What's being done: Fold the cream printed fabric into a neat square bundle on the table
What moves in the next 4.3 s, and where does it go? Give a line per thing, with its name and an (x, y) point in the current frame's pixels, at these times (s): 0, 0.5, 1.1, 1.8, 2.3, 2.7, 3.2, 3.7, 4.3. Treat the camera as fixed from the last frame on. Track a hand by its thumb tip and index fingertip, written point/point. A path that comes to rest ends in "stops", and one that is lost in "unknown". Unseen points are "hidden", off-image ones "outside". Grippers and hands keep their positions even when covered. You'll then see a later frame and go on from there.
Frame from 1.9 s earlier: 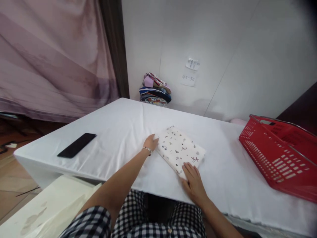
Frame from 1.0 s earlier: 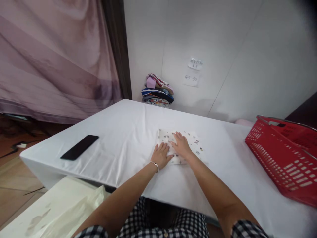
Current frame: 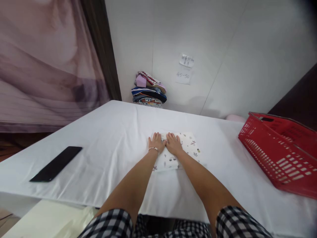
cream printed fabric: (174, 151) (174, 151) (174, 151) (174, 151) (174, 151) (176, 150) (180, 151) stops
right hand: (166, 141)/(167, 135) (184, 141)/(188, 135) (184, 140)/(187, 135) (182, 158)/(182, 151) (187, 159)/(185, 153) (187, 158)/(185, 153) (189, 159)/(186, 153) (173, 174)/(170, 164) (173, 175)/(170, 167)

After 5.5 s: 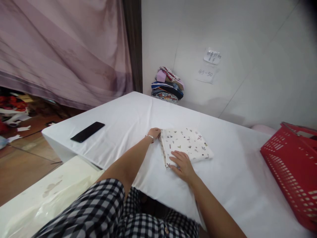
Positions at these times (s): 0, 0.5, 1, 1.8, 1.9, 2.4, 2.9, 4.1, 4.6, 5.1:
left hand: (160, 131)/(162, 132) (158, 132)/(158, 129) (168, 143)/(170, 137) (168, 134)/(167, 129) (166, 133)/(166, 129) (161, 138)/(159, 136) (160, 140)/(159, 138) (171, 141)/(171, 133) (170, 155)/(170, 150) (167, 151)/(171, 148)
right hand: (171, 166)/(169, 159) (171, 166)/(169, 158) (171, 165)/(170, 158) (206, 152)/(210, 148) (206, 152)/(210, 147) (202, 151)/(212, 144) unknown

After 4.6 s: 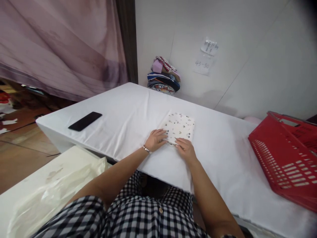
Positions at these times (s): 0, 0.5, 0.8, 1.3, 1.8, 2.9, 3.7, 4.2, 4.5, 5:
left hand: (167, 142)/(167, 137) (164, 138)/(168, 136) (164, 140)/(167, 141) (169, 142)/(171, 142) (170, 142)/(173, 142) (178, 145)/(179, 146) (182, 148)/(182, 149) (182, 149)/(182, 149) (182, 149)/(182, 150) (180, 150)/(181, 151)
right hand: (177, 146)/(174, 142) (179, 145)/(175, 140) (181, 146)/(175, 144) (179, 146)/(174, 143) (179, 146)/(174, 140) (185, 140)/(182, 138) (189, 138)/(186, 136) (186, 133)/(190, 127) (187, 126)/(193, 122) (190, 120)/(192, 118)

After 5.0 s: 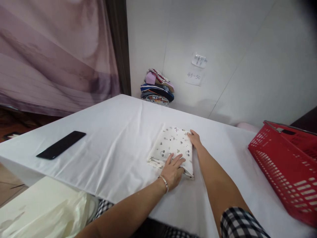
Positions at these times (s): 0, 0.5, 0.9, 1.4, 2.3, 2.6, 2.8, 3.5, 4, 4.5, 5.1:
left hand: (181, 173)/(182, 173) (181, 176)/(182, 176) (180, 176)/(182, 176) (181, 177)/(183, 176) (183, 177)/(183, 177) (183, 177)/(183, 176) (183, 177)/(183, 177) (183, 179)/(182, 178) (183, 177)/(183, 176) (181, 173)/(182, 171) (147, 161)/(148, 158)
right hand: (188, 133)/(190, 131) (186, 128)/(188, 134) (186, 128)/(188, 134) (184, 128)/(186, 135) (179, 128)/(181, 133) (175, 128)/(178, 132) (174, 127)/(177, 131) (167, 124)/(170, 128) (171, 134)/(172, 130) (184, 162)/(181, 158) (179, 173)/(178, 165)

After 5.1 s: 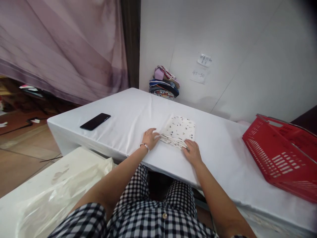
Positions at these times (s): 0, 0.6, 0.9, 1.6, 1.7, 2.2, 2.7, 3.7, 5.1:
left hand: (159, 138)/(160, 135) (161, 136)/(165, 133) (161, 132)/(165, 132) (164, 138)/(168, 135) (165, 138)/(169, 136) (165, 138)/(168, 138) (168, 139)/(168, 139) (170, 140)/(171, 141) (185, 145)/(186, 146)
right hand: (184, 147)/(183, 142) (181, 144)/(180, 140) (181, 145)/(180, 140) (181, 146)/(179, 142) (181, 146)/(179, 142) (182, 145)/(179, 142) (181, 145)/(179, 142) (181, 145)/(179, 142) (196, 140)/(194, 137)

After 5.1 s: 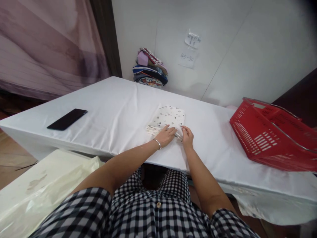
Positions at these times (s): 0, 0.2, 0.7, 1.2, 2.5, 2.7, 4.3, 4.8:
left hand: (174, 136)/(175, 136) (173, 136)/(173, 137) (176, 138)/(177, 138) (176, 138)/(175, 139) (175, 139)/(175, 140) (175, 139)/(175, 140) (148, 127)/(148, 129) (149, 128)/(148, 128)
right hand: (184, 129)/(183, 127) (183, 130)/(183, 128) (182, 130)/(182, 127) (180, 120)/(182, 118) (180, 111)/(182, 110) (177, 116)/(178, 113) (171, 139)/(167, 134) (172, 139)/(168, 135)

